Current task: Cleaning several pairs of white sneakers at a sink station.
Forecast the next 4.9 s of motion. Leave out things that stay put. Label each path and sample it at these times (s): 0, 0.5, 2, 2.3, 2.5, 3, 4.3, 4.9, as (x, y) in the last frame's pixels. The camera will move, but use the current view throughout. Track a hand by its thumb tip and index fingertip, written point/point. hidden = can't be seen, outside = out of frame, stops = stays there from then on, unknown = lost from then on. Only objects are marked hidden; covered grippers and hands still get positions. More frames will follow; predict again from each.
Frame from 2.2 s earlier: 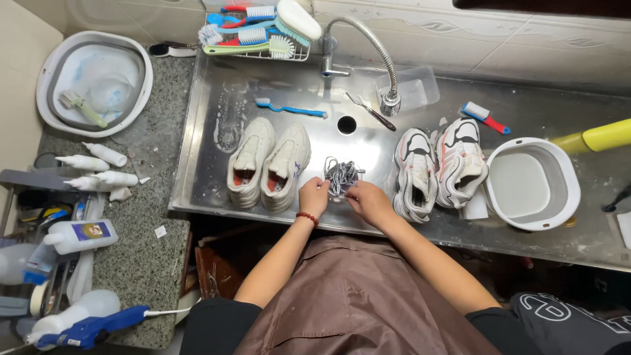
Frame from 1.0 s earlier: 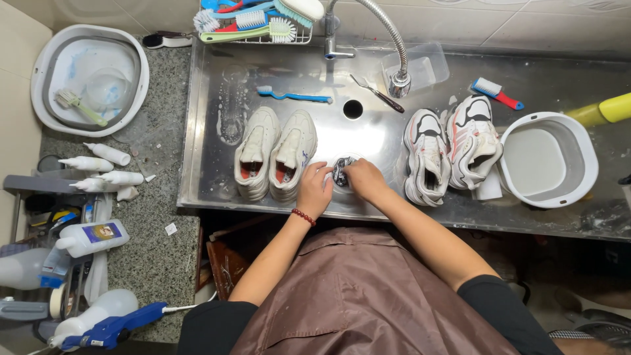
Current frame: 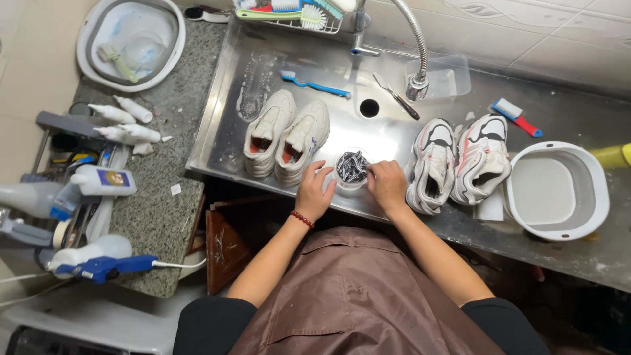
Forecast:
black and white shoelaces: (352, 167) (356, 159) (338, 144) stops
pink detergent bottle: hidden hidden hidden outside outside (102, 244) (280, 231) (294, 206)
red bottle cap: hidden hidden hidden hidden hidden (56, 181) (352, 232) (375, 197)
left hand: (333, 181)/(330, 168) (289, 254)/(281, 244) unknown
right hand: (368, 173)/(367, 170) (355, 180)/(359, 170) outside unknown

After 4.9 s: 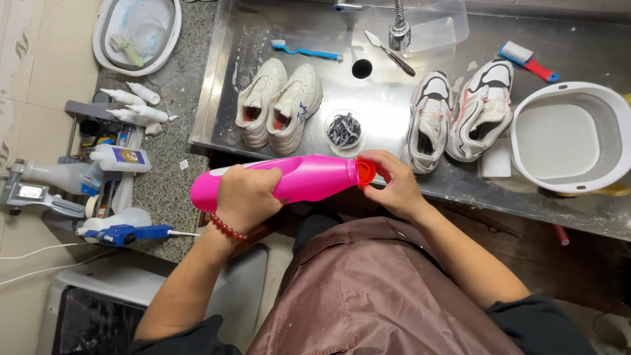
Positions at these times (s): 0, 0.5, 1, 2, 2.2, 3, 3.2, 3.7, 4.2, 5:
pink detergent bottle: (281, 181) (265, 158) (247, 146) (256, 140) (272, 141) (274, 152) (272, 153) (276, 151) (304, 151) (308, 150)
red bottle cap: (365, 173) (352, 161) (337, 153) (334, 146) (338, 140) (359, 116) (361, 115) (364, 115) (319, 112) (306, 120)
left hand: (286, 190)/(273, 188) (274, 169)/(263, 163) (260, 158)/(251, 150) (261, 150)/(243, 145) (262, 149)/(251, 146) (264, 161)/(263, 160) (266, 161)/(261, 161) (271, 159)/(265, 158) (296, 163)/(291, 151) (300, 159)/(293, 154)
right hand: (364, 187)/(360, 157) (350, 172)/(349, 144) (333, 164)/(333, 138) (333, 159)/(331, 133) (337, 154)/(338, 126) (364, 126)/(358, 106) (368, 123)/(360, 105) (366, 122)/(362, 104) (330, 124)/(309, 97) (309, 135)/(293, 115)

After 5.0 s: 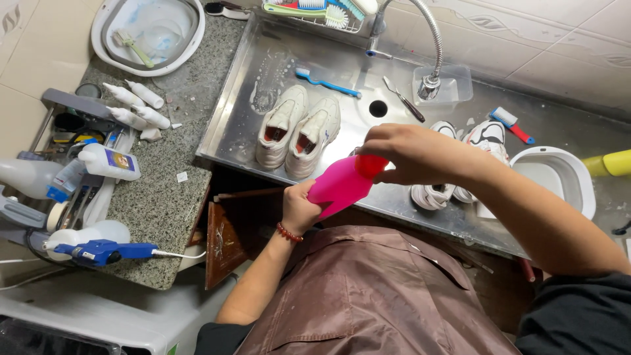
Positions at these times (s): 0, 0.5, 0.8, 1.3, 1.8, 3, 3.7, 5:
pink detergent bottle: (340, 186) (330, 186) (316, 197) (279, 230) (156, 200) hidden hidden hidden
red bottle cap: (372, 163) (361, 164) (362, 174) (313, 189) (117, 170) hidden hidden hidden
chrome faucet lever: (380, 54) (380, 54) (380, 54) (380, 54) (380, 54) (380, 54) (380, 54) (385, 35)
left hand: (331, 194)/(324, 189) (321, 196)/(316, 184) (308, 205)/(302, 202) (296, 225)/(282, 237) (172, 215)/(152, 222) unknown
right hand: (374, 178)/(357, 156) (356, 162)/(365, 144) (353, 175)/(365, 168) (301, 172)/(315, 174) (92, 178)/(111, 153) unknown

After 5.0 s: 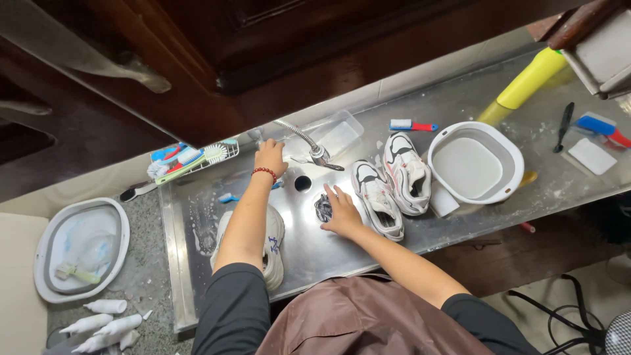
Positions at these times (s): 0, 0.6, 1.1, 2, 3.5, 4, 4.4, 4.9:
black and white shoelaces: (323, 208) (332, 184) (331, 187) (323, 192) (309, 217) (305, 218) (305, 218) (300, 222)
clear round plastic cup: (323, 210) (332, 186) (331, 189) (322, 194) (306, 220) (300, 222) stops
metal spatula with dark handle: (320, 164) (320, 164) (320, 164) (320, 164) (320, 164) (318, 173) (320, 217) (310, 227)
flexible chrome faucet spout: (318, 154) (313, 163) (316, 167) stops
left hand: (285, 162)/(284, 142) (321, 166)/(312, 154) (321, 177)/(312, 156) (297, 174)/(282, 151) (299, 268)/(294, 256) (298, 273)/(295, 264) (299, 238)/(298, 237) (299, 232)/(301, 236)
right hand: (322, 228)/(325, 183) (321, 205)/(344, 164) (321, 208)/(342, 167) (315, 213)/(331, 169) (308, 232)/(307, 190) (334, 184)/(337, 180) (326, 231)/(326, 221) (312, 232)/(314, 229)

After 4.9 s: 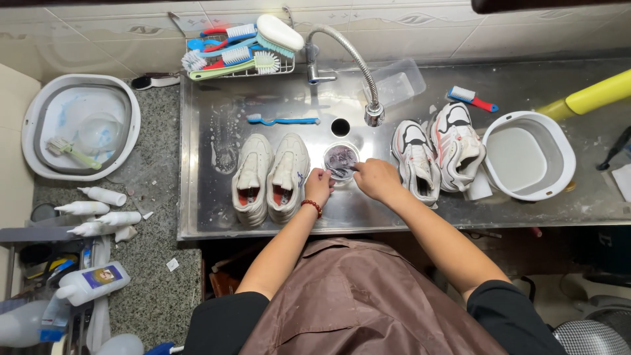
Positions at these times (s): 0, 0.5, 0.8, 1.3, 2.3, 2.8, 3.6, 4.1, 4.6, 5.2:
black and white shoelaces: (341, 161) (341, 162) (339, 161) (339, 161) (338, 161) (335, 160) (337, 161) (339, 164) (339, 164) (338, 147)
clear round plastic cup: (341, 162) (341, 163) (340, 162) (340, 162) (339, 163) (338, 160) (338, 161) (341, 164) (340, 163) (338, 147)
left hand: (330, 171)/(329, 176) (328, 170)/(331, 177) (328, 169)/(332, 177) (327, 170)/(331, 177) (327, 169)/(331, 176) (325, 169)/(329, 176) (327, 168)/(329, 177) (333, 172)/(336, 181) (329, 171)/(331, 168) (325, 161)/(329, 160)

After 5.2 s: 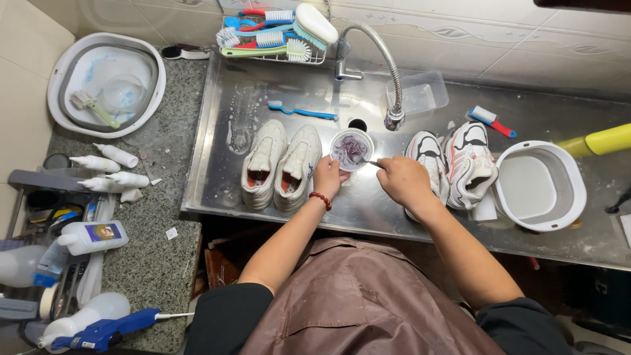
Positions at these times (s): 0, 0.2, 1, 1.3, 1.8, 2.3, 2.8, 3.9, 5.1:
black and white shoelaces: (352, 149) (346, 141) (254, 105) (220, 95) (215, 87) (246, 92) stops
clear round plastic cup: (352, 149) (345, 141) (252, 104) (219, 95) (213, 88) (245, 93) stops
metal spatula with dark handle: (373, 163) (371, 158) (300, 124) (344, 160) (373, 173) (399, 161) (407, 157) (396, 165) (391, 171)
flexible chrome faucet spout: (394, 118) (394, 118) (394, 118) (394, 118) (394, 118) (394, 118) (394, 118) (378, 132) (378, 133)
chrome faucet lever: (349, 76) (349, 76) (349, 76) (349, 76) (349, 76) (348, 70) (345, 74) (367, 69) (367, 69)
left hand: (337, 160)/(341, 160) (330, 152)/(333, 155) (241, 117)/(248, 120) (212, 108)/(217, 108) (203, 100)/(207, 104) (360, 96)/(363, 66) (365, 73)/(358, 68) (390, 138)/(388, 118) (362, 118)/(355, 87)
right hand: (383, 171)/(378, 164) (383, 169)/(378, 159) (316, 142)/(313, 129) (349, 178)/(352, 164) (370, 190)/(377, 179) (398, 177)/(404, 166) (407, 172)/(411, 161) (402, 180)/(399, 170) (408, 177)/(398, 182)

